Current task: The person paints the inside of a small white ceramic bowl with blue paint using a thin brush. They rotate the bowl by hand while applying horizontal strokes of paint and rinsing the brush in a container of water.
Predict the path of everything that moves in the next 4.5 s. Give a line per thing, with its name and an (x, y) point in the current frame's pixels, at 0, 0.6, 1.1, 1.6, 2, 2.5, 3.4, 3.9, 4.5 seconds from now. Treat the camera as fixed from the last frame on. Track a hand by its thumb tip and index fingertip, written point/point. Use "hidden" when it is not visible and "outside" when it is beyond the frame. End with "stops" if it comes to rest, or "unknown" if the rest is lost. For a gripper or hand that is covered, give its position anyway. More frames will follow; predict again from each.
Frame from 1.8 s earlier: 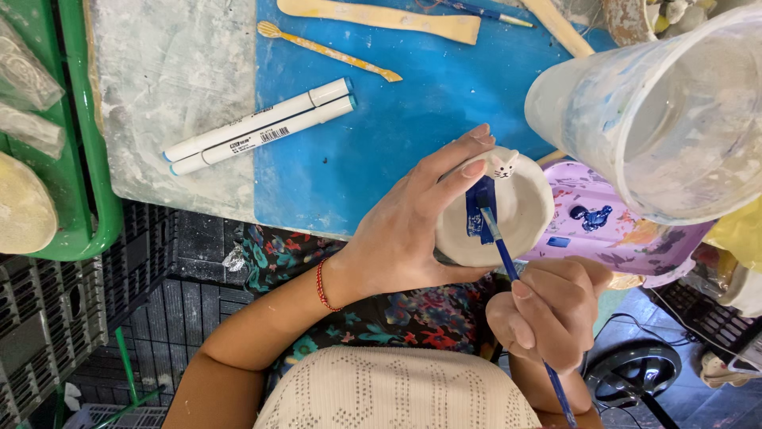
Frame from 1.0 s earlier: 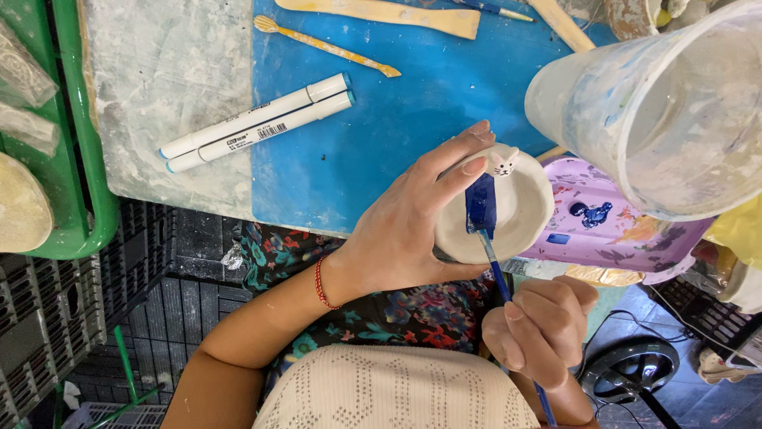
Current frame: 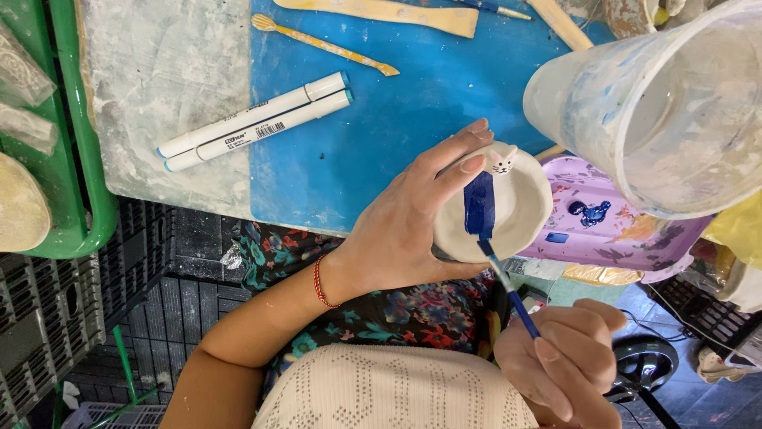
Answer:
thin blue paintbrush: (535, 336) (519, 300) (519, 314) (539, 315) (530, 319) (621, 346) (657, 319) (651, 317) (641, 334)
left hand: (486, 271)/(492, 150) (495, 268)/(479, 162) (491, 269)/(484, 162) (491, 270)/(481, 162) (489, 270)/(494, 152) (491, 267)/(479, 161) (489, 264)/(492, 152) (490, 264)/(498, 149) (489, 263)/(487, 153)
right hand: (566, 412)/(570, 364) (510, 305)/(521, 285) (522, 337)/(524, 313) (564, 371)/(566, 332) (537, 340)/(535, 308) (678, 407)/(664, 360) (679, 316)/(665, 303) (672, 314)/(660, 301) (691, 382)/(670, 347)

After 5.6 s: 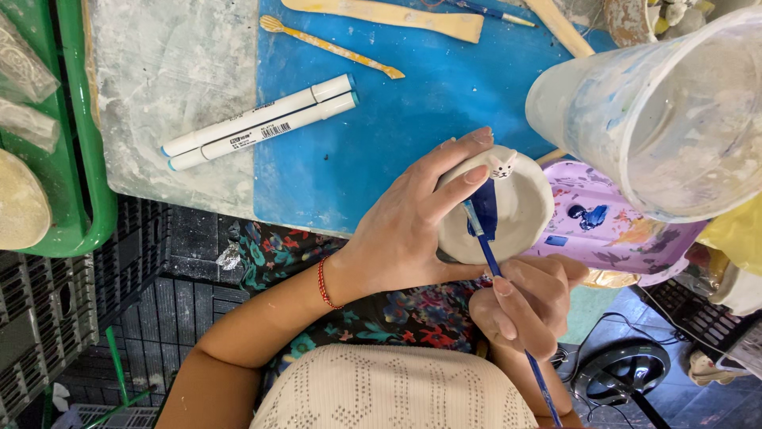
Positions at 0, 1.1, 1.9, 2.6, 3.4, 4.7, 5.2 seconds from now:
thin blue paintbrush: (508, 303) (501, 305) (501, 317) (511, 320) (505, 312) (517, 324) (503, 324)
right hand: (506, 302)/(511, 292) (498, 295)/(504, 301) (506, 333)/(507, 320) (522, 360)/(524, 337) (506, 327)/(510, 312) (529, 340)/(547, 343) (505, 330)/(518, 328)

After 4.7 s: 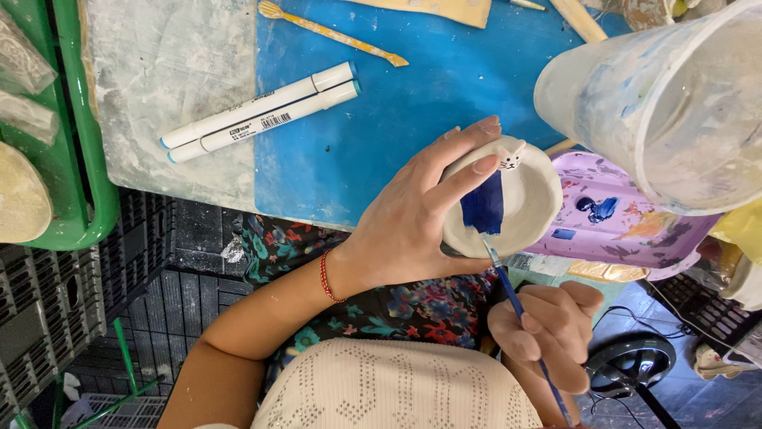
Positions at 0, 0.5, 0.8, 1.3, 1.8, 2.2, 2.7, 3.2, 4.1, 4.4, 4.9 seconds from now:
thin blue paintbrush: (523, 321) (508, 320) (515, 324) (581, 315) (528, 320) (559, 327) (521, 319) (528, 324) (527, 320) (602, 330) (654, 319)
right hand: (535, 337)/(553, 339) (510, 326)/(524, 324) (521, 328)/(533, 332) (573, 328)/(604, 312) (515, 312)/(540, 315) (561, 323)/(582, 307) (510, 314)/(534, 306) (522, 304)/(523, 314) (523, 332)/(550, 322) (665, 373)/(685, 340) (700, 334)/(668, 310)

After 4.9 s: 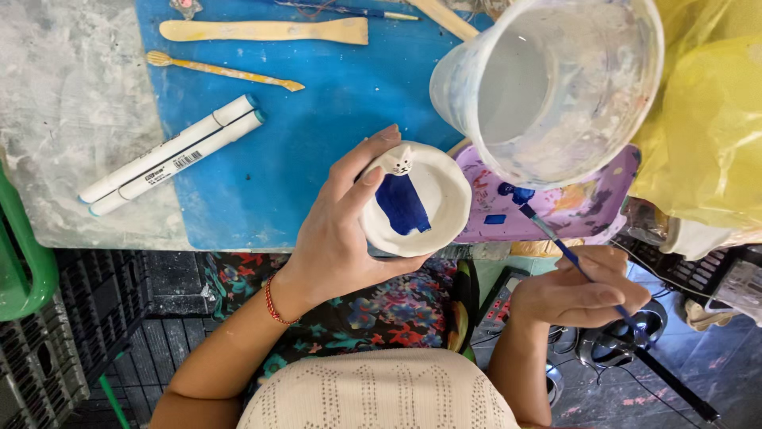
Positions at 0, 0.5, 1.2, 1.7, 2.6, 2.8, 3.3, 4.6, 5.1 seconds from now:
thin blue paintbrush: (591, 280) (635, 259) (446, 301) (443, 298) (485, 301) (468, 300) (449, 302) (514, 287) (543, 268)
right hand: (627, 287)/(604, 270) (640, 262)/(613, 245) (433, 313)/(445, 280) (427, 300)/(436, 272) (488, 317)/(481, 282) (469, 308)/(474, 281) (436, 299)/(441, 276) (501, 281)/(481, 251) (564, 269)/(569, 243)

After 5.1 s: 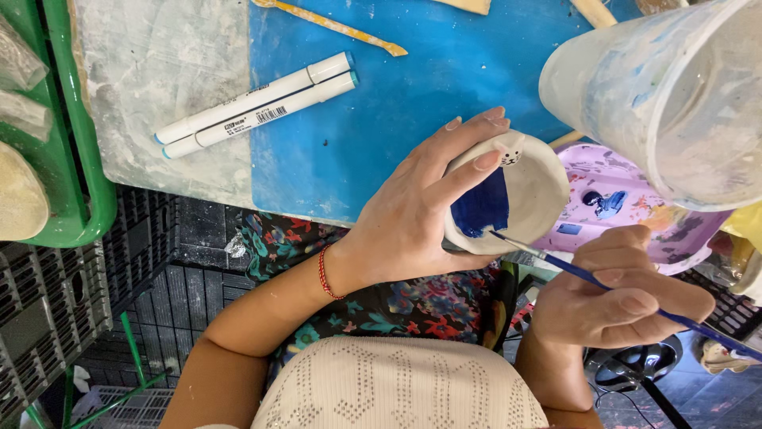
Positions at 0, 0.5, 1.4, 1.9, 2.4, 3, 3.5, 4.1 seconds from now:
thin blue paintbrush: (619, 292) (575, 309) (615, 321) (619, 295) (641, 312) (629, 286) (636, 285) (628, 293)
left hand: (500, 262)/(503, 148) (498, 263)/(504, 154) (501, 260)/(505, 156) (503, 261)/(505, 153) (506, 259)/(511, 153) (501, 263)/(516, 154) (502, 262)/(519, 157) (501, 265)/(509, 162)
right hand: (647, 299)/(656, 272) (570, 297)/(571, 278) (616, 294)/(585, 282) (613, 274)/(604, 264) (666, 305)/(655, 281) (618, 281)/(610, 258) (619, 280)/(620, 254) (620, 293)/(616, 264)

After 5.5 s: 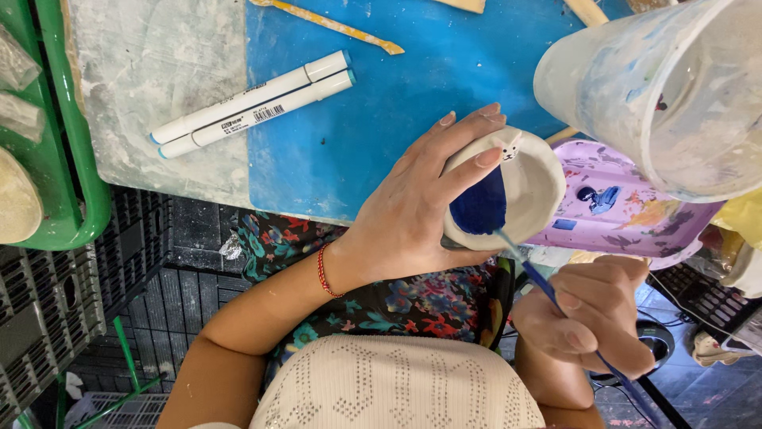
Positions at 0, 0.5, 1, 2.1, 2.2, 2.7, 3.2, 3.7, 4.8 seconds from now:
thin blue paintbrush: (574, 324) (537, 316) (571, 304) (691, 320) (678, 313) (673, 314) (693, 329) (539, 313) (525, 305)
right hand: (581, 338)/(591, 310) (530, 307)/(533, 289) (574, 324)/(591, 298) (713, 318)/(687, 304) (704, 315)/(682, 297) (698, 305)/(671, 294) (743, 332)/(703, 320) (524, 321)/(546, 299) (512, 297)/(528, 274)

